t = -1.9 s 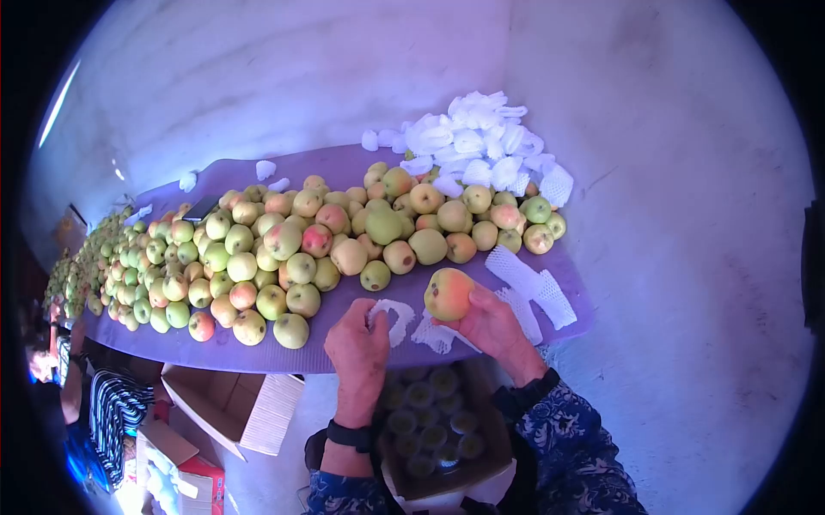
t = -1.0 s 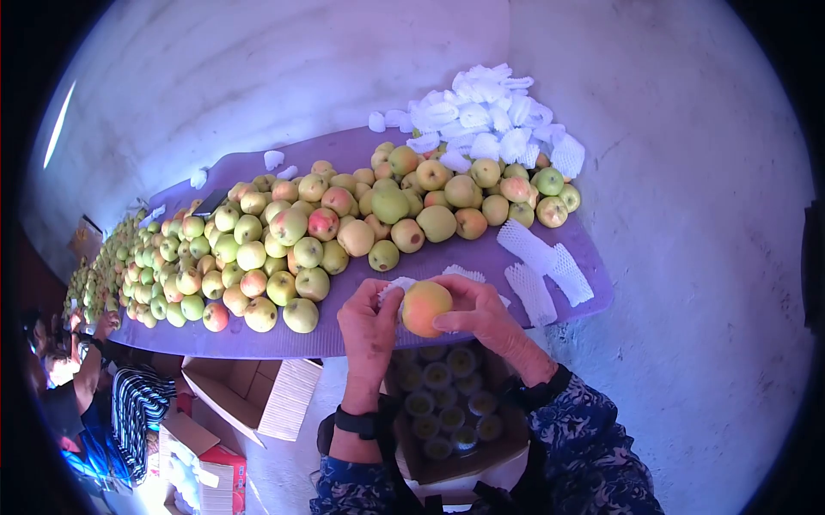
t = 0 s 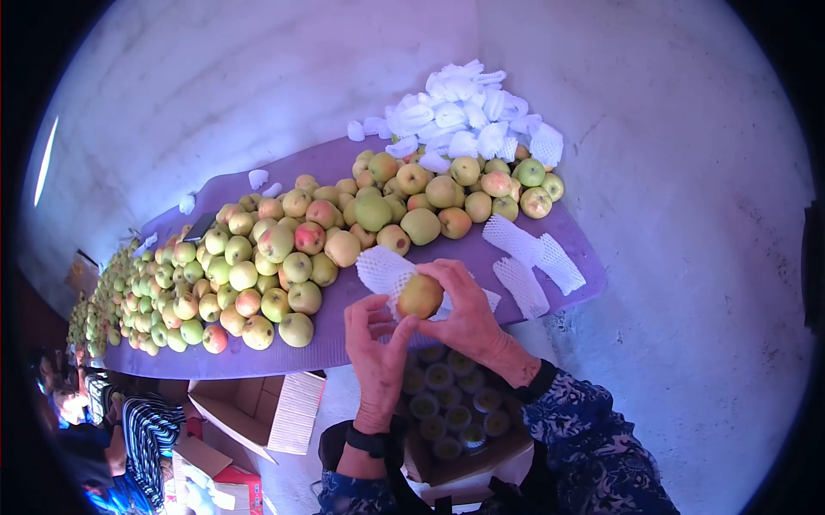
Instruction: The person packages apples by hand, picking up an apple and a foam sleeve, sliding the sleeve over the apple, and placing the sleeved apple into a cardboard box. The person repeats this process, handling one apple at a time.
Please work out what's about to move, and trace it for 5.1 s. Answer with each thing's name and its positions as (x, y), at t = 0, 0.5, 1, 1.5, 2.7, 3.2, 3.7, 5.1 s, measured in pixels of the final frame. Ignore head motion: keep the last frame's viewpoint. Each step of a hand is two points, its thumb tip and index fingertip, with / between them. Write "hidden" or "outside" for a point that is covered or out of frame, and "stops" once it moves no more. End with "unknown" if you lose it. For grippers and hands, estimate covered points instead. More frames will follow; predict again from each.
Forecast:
yellow-green apple with orange blush: (419, 296) (408, 312) (418, 320) (401, 311) (429, 298) (436, 296) (412, 320) (414, 324)
white foam net sleeve: (387, 274) (388, 283) (405, 289) (400, 283) (422, 275) (420, 282) (399, 299) (414, 323)
left hand: (410, 318)/(380, 294) (419, 325)/(386, 294) (432, 331)/(402, 295) (412, 315)/(387, 289) (422, 320)/(400, 289) (429, 330)/(420, 311) (354, 307)/(402, 281) (400, 310)/(414, 296)
right hand: (414, 323)/(422, 268) (410, 332)/(404, 279) (429, 307)/(418, 289) (423, 301)/(420, 288) (450, 276)/(415, 277) (451, 276)/(423, 272) (406, 342)/(408, 274) (427, 359)/(415, 276)

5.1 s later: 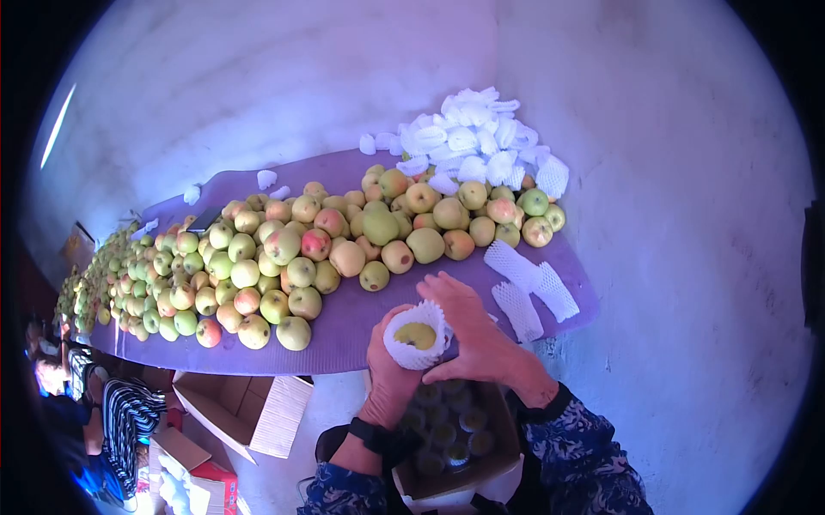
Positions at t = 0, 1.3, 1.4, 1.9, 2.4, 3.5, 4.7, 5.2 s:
yellow-green apple with orange blush: (415, 337) (413, 332) (412, 333) (412, 326) (392, 324) (411, 333) (407, 343) (425, 355)
white foam net sleeve: (416, 336) (408, 329) (408, 329) (406, 330) (392, 327) (411, 333) (403, 342) (424, 357)
left hand: (404, 322)/(417, 311) (375, 314)/(397, 309) (366, 312)/(404, 306) (371, 312)/(402, 304) (344, 316)/(378, 300) (406, 326)/(397, 308) (394, 330)/(399, 323) (411, 346)/(412, 325)
right hand: (426, 371)/(424, 291) (417, 353)/(399, 335) (418, 356)/(400, 331) (412, 353)/(415, 301) (406, 350)/(433, 294) (408, 359)/(421, 281) (391, 368)/(408, 315) (417, 360)/(423, 324)

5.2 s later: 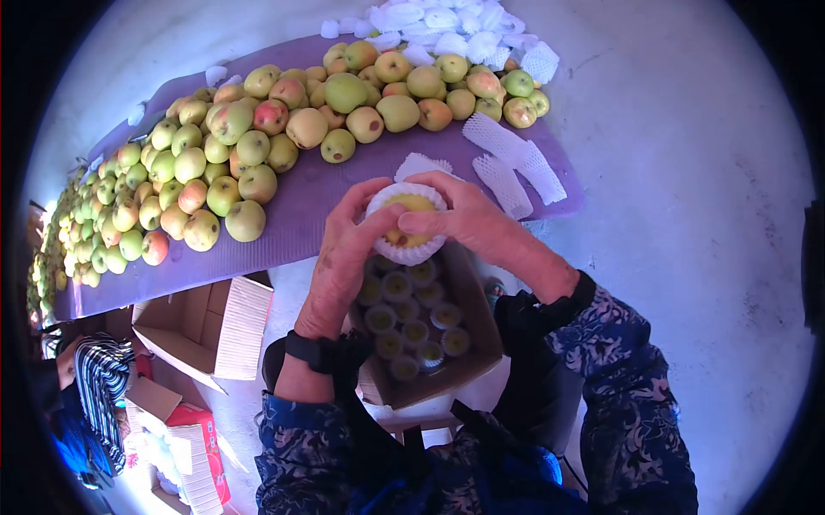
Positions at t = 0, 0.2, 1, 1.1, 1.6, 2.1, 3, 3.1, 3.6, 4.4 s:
yellow-green apple with orange blush: (407, 221) (413, 236) (416, 333) (425, 319) (444, 281) stops
white foam net sleeve: (406, 224) (413, 238) (416, 336) (425, 320) (443, 282) stops
left hand: (393, 207)/(390, 187) (402, 219)/(399, 192) (421, 255)/(411, 231) (417, 256)/(406, 232) (408, 260)/(397, 233) (431, 266)/(423, 236) (433, 271)/(431, 242) stops
right hand: (401, 224)/(403, 187) (414, 238)/(414, 196) (420, 324)/(427, 318) (426, 315)/(430, 311) (431, 307)/(438, 288) (431, 309)/(440, 289) (434, 302)/(435, 290) (434, 307)/(436, 290) (436, 292)/(434, 290) (429, 310)/(432, 290)

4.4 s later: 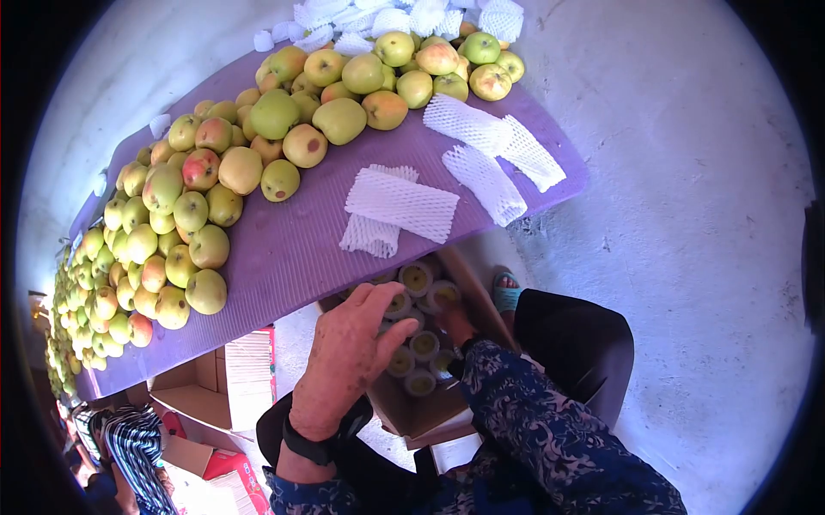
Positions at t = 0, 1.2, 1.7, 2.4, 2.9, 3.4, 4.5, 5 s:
white foam net sleeve: (402, 205) (402, 205) (402, 205) (402, 205) (393, 189) (369, 176) (346, 270) (320, 273)
left hand: (412, 326)/(399, 291) (413, 324)/(399, 291) (393, 316)/(378, 285) (321, 249)/(334, 251) (221, 209)/(246, 208) (253, 232)/(257, 215) (292, 268)/(307, 235) (276, 269)/(277, 250)
right hand: (435, 320)/(434, 297) (430, 310)/(432, 299) (430, 322)/(434, 320) (411, 403)/(419, 392) (417, 232)/(407, 202) (404, 169)/(395, 158) (358, 245)/(340, 224) (339, 216)/(342, 205)

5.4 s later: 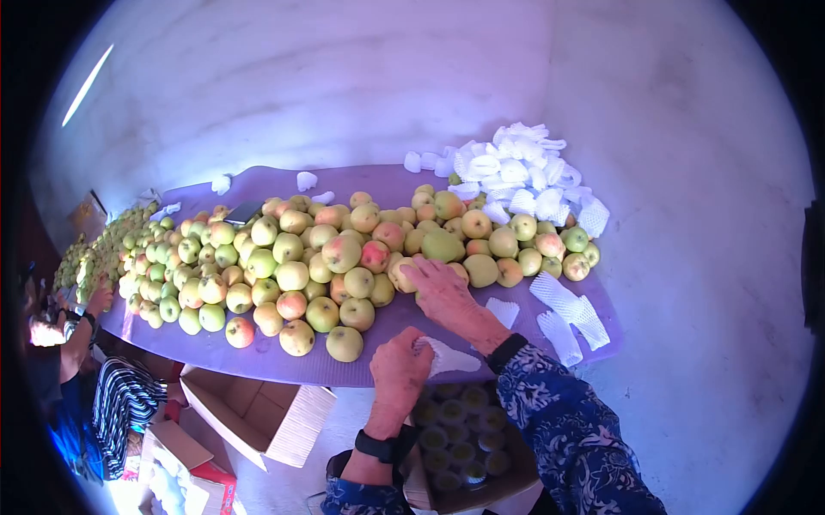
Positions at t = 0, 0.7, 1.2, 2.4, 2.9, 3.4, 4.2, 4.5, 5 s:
white foam net sleeve: (446, 357) (433, 342) (471, 339) (502, 323) (490, 326) (498, 337) (512, 333) (511, 339) (514, 340)
pale yellow apple with brown spot: (406, 274) (429, 272) (504, 329) (506, 355) (509, 341) (513, 336) (509, 350) (510, 356) (508, 362)
left hand: (427, 346)/(422, 339) (412, 337)/(407, 333) (449, 338)/(446, 330) (501, 337)/(494, 336) (494, 345)/(489, 340) (504, 351)/(498, 345) (499, 341)/(497, 342) (503, 343)/(501, 345) (499, 349)/(495, 341)
right hand: (418, 299)/(405, 269) (428, 292)/(438, 254) (533, 311)/(499, 318) (521, 377)/(517, 328) (524, 348)/(515, 327) (531, 338)/(520, 322) (513, 371)/(524, 331) (514, 377)/(523, 339) (515, 386)/(524, 347)

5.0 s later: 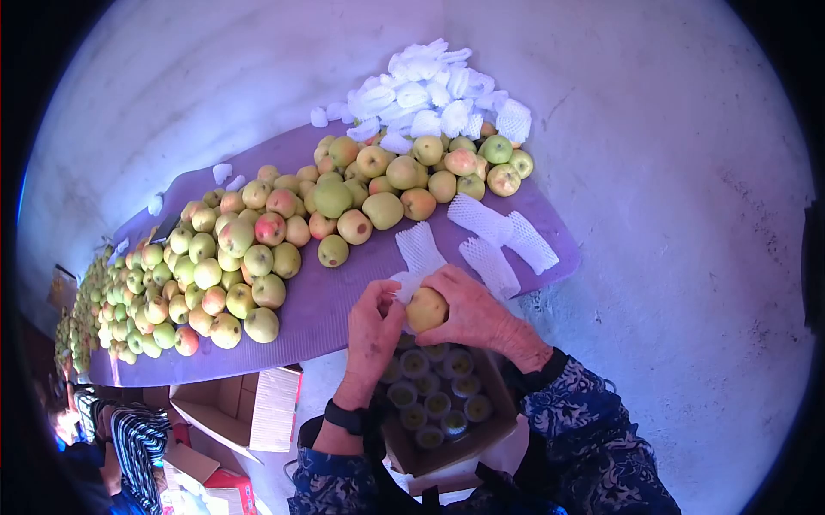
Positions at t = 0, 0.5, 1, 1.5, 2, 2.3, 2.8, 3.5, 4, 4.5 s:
white foam net sleeve: (407, 286) (403, 287) (401, 278) (384, 277) (388, 266) (384, 276) (379, 274) (399, 276) (400, 276) (401, 294)
pale yellow apple with brown spot: (425, 309) (421, 318) (415, 302) (398, 300) (392, 290) (388, 301) (382, 299) (395, 287) (400, 278) (399, 294)
left hand: (398, 299)/(395, 289) (402, 307)/(395, 304) (429, 317)/(394, 292) (406, 309)/(383, 287) (376, 287)/(383, 278) (368, 286)/(382, 284) (361, 284)/(368, 284) (371, 279)/(382, 280) (373, 285)/(377, 280) (371, 292)/(370, 290)
right hand: (424, 340)/(427, 291) (424, 347)/(426, 303) (418, 323)/(421, 281) (397, 324)/(389, 257) (408, 290)/(405, 260) (402, 306)/(398, 270) (403, 294)/(400, 279) (392, 318)/(413, 259) (396, 306)/(413, 255) (401, 323)/(407, 271)

